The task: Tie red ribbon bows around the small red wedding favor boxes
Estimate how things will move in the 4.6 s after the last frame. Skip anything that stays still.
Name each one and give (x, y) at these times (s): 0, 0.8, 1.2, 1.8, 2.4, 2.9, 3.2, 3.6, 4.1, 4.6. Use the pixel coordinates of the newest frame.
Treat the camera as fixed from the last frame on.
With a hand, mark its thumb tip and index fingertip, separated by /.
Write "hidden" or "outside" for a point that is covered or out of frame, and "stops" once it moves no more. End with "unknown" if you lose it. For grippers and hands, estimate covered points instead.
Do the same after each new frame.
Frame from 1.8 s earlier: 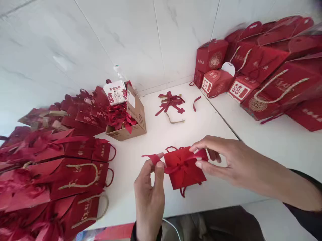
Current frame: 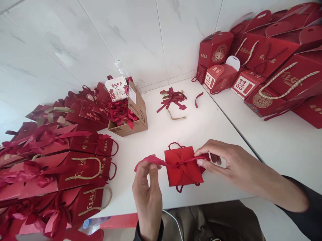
red satin ribbon: (178, 164) (180, 164) (184, 164) (182, 164) (185, 163) (185, 163) (186, 164) (185, 163) (187, 162) (187, 160)
left hand: (153, 164)/(156, 165) (166, 168)/(170, 168) (174, 164)/(171, 156) (168, 165)/(160, 162) (180, 166)/(186, 163) (179, 164)/(185, 164) (180, 164)/(185, 165) (180, 165)/(186, 165) (181, 164)/(185, 165) (178, 163)/(183, 165)
right hand: (199, 160)/(196, 161) (201, 159)/(200, 162) (197, 159)/(194, 160) (195, 167)/(188, 151) (194, 163)/(188, 163) (190, 160)/(190, 165) (192, 161)/(192, 166) (190, 161)/(189, 166) (195, 159)/(192, 163) (197, 156)/(198, 162)

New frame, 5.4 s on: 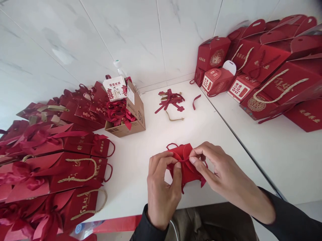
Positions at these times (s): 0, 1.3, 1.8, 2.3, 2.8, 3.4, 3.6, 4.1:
small red favor box: (186, 165) (181, 165) (182, 168) (179, 170) (182, 170) (182, 171) (180, 170) (177, 169)
red satin ribbon: (184, 161) (176, 163) (177, 157) (176, 165) (172, 155) (173, 158) (173, 159) (176, 160)
left hand: (176, 163)/(180, 165) (142, 174)/(139, 173) (163, 157)/(166, 156) (157, 157)/(160, 160) (170, 152)/(180, 172) (169, 160)/(179, 156) (169, 158)/(173, 159) (170, 163)/(173, 164)
right hand: (192, 158)/(192, 162) (201, 155)/(197, 149) (198, 157)/(190, 149) (196, 146)/(195, 149) (186, 152)/(178, 150) (184, 154)/(171, 157) (179, 158)/(174, 162) (187, 150)/(184, 154)

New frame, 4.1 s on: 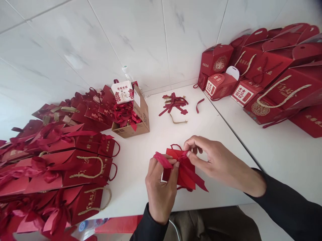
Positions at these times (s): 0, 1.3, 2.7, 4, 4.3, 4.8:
small red favor box: (181, 169) (183, 166) (190, 164) stops
red satin ribbon: (180, 161) (182, 166) (186, 157) (182, 158) (181, 160) (179, 160)
left hand: (174, 164)/(177, 164) (160, 157)/(172, 159) (175, 162)/(175, 166) (172, 156)/(168, 165) (181, 161)/(175, 155) (179, 164)/(173, 145)
right hand: (190, 151)/(187, 155) (202, 195)/(208, 203) (199, 146)/(197, 150) (200, 152)/(194, 154) (195, 157)/(183, 152) (187, 160)/(181, 164)

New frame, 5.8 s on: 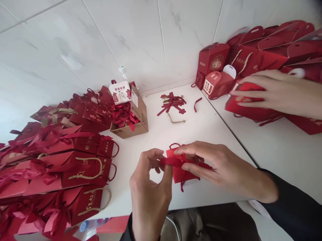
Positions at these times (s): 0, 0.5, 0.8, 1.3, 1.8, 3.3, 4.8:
red satin ribbon: (176, 161) (176, 161) (179, 155) (178, 155) (179, 155) (179, 161) (184, 159)
left hand: (167, 160)/(164, 155) (166, 160)/(171, 151) (177, 156)/(183, 159) (183, 153)/(189, 160) (185, 153)/(185, 170) (175, 161)/(178, 157) (180, 177)/(176, 161)
right hand: (183, 163)/(174, 156) (182, 156)/(180, 159) (185, 154)/(180, 152) (184, 155)/(177, 156) (186, 151)/(174, 150) (184, 156)/(176, 158) (196, 155)/(191, 147)

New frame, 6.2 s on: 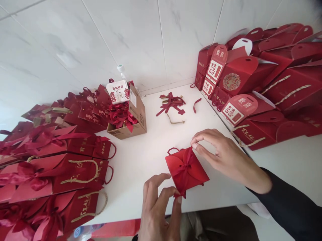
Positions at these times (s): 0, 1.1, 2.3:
left hand: (171, 194)/(180, 197) (173, 178)/(176, 177) (172, 178)/(177, 181)
right hand: (196, 144)/(193, 147) (190, 159)/(186, 157) (193, 157)/(194, 163)

